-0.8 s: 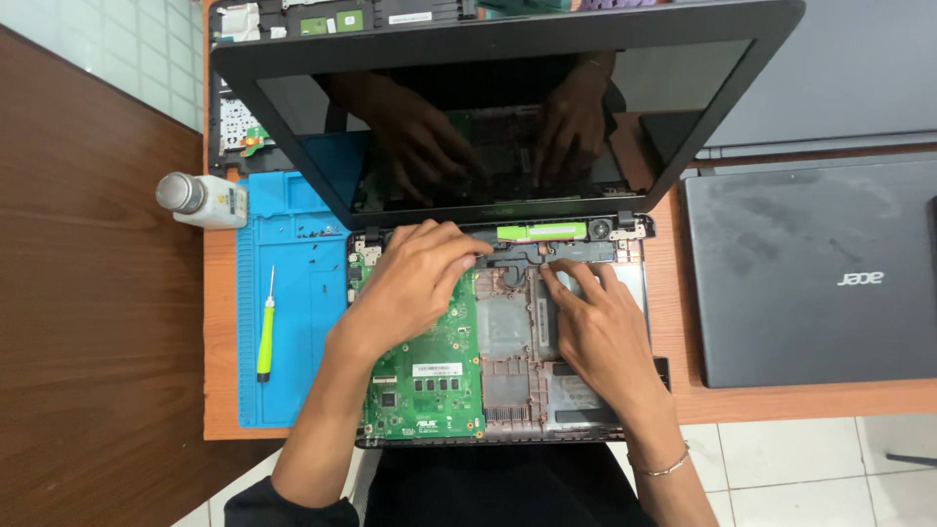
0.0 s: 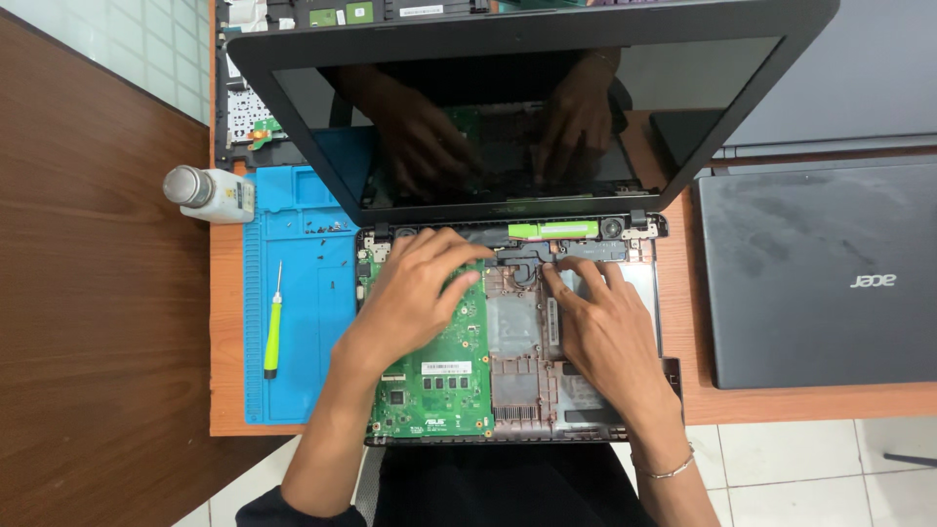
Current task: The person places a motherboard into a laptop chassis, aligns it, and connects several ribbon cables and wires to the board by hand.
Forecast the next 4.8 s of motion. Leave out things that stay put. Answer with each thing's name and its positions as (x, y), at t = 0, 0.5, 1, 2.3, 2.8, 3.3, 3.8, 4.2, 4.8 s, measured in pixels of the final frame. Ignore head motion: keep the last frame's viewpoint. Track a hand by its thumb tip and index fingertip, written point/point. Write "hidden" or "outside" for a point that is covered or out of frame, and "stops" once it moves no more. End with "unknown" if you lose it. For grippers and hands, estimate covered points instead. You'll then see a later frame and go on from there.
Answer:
left hand: (476, 277)/(485, 256) (504, 295)/(510, 280) (524, 313)/(532, 300) (519, 307)/(517, 298) (507, 300)/(501, 298) (509, 297)/(503, 293) (494, 305)/(511, 279) (494, 306)/(508, 290) (484, 310)/(506, 292)
right hand: (577, 312)/(550, 264) (584, 311)/(545, 267) (589, 316)/(541, 264) (590, 318)/(544, 268) (584, 311)/(540, 267) (545, 293)/(544, 270) (538, 290)/(541, 270) stops

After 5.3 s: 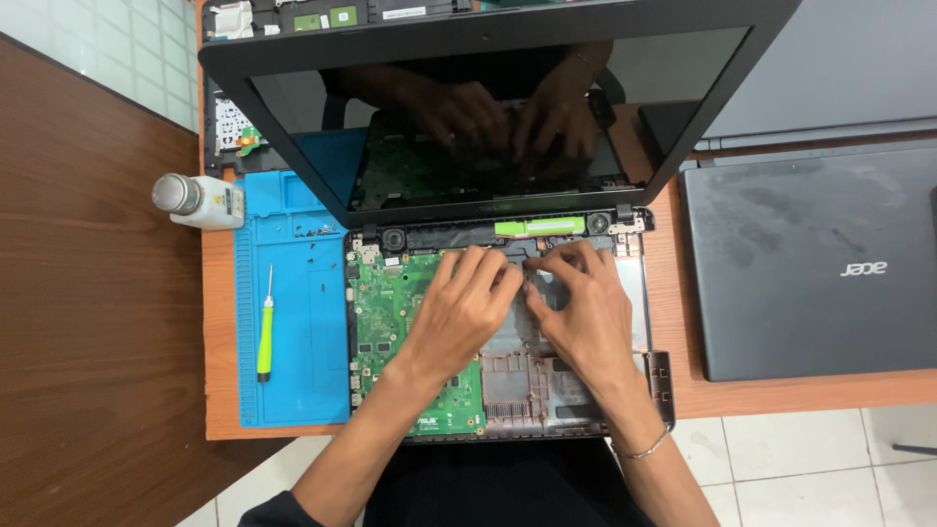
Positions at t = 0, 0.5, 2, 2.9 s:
left hand: (496, 288)/(506, 275) (492, 298)/(498, 287) (489, 296)/(500, 284) (475, 304)/(494, 288)

